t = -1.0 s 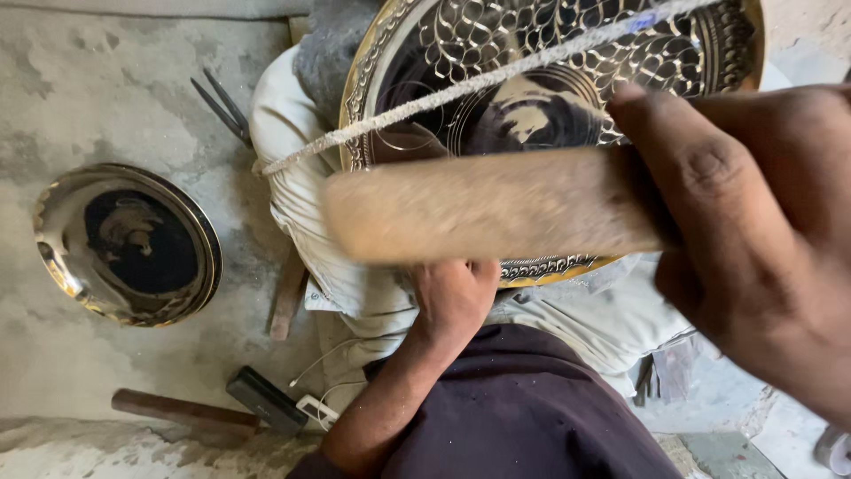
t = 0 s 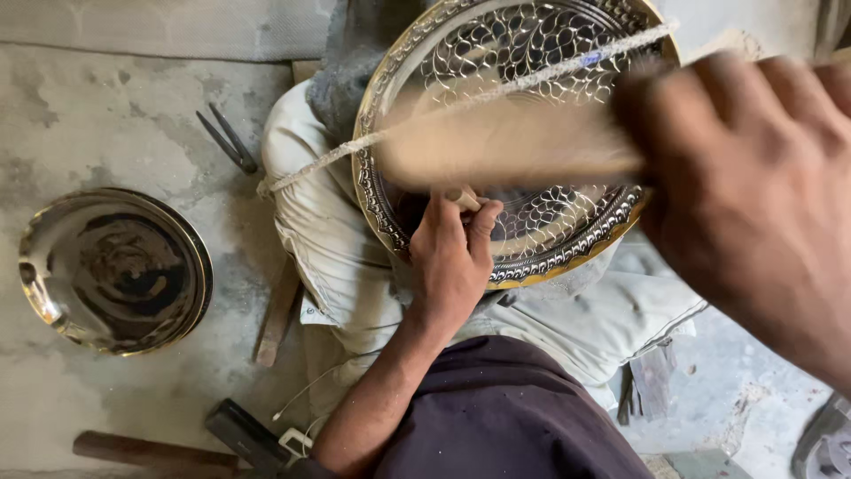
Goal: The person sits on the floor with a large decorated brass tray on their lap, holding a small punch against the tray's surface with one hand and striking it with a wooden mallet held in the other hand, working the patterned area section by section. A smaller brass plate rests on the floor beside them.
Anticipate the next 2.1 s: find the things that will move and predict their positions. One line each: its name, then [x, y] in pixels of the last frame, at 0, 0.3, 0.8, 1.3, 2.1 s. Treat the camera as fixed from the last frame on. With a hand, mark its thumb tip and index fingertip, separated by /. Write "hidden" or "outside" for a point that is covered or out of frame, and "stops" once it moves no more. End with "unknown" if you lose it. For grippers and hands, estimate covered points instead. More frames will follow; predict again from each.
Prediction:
wooden mallet: [558, 144] [629, 153] [723, 288] [702, 284] [575, 147]
small punch: [467, 201] [475, 211] [264, 312] [418, 237] [449, 222]
left hand: [500, 207]/[476, 207] [502, 215]/[481, 205] [286, 305]/[269, 307] [444, 250]/[424, 223] [480, 224]/[456, 221]
right hand: [646, 148]/[619, 81] [717, 205]/[722, 126] [662, 302]/[683, 294] [649, 300]/[676, 289] [652, 208]/[662, 107]

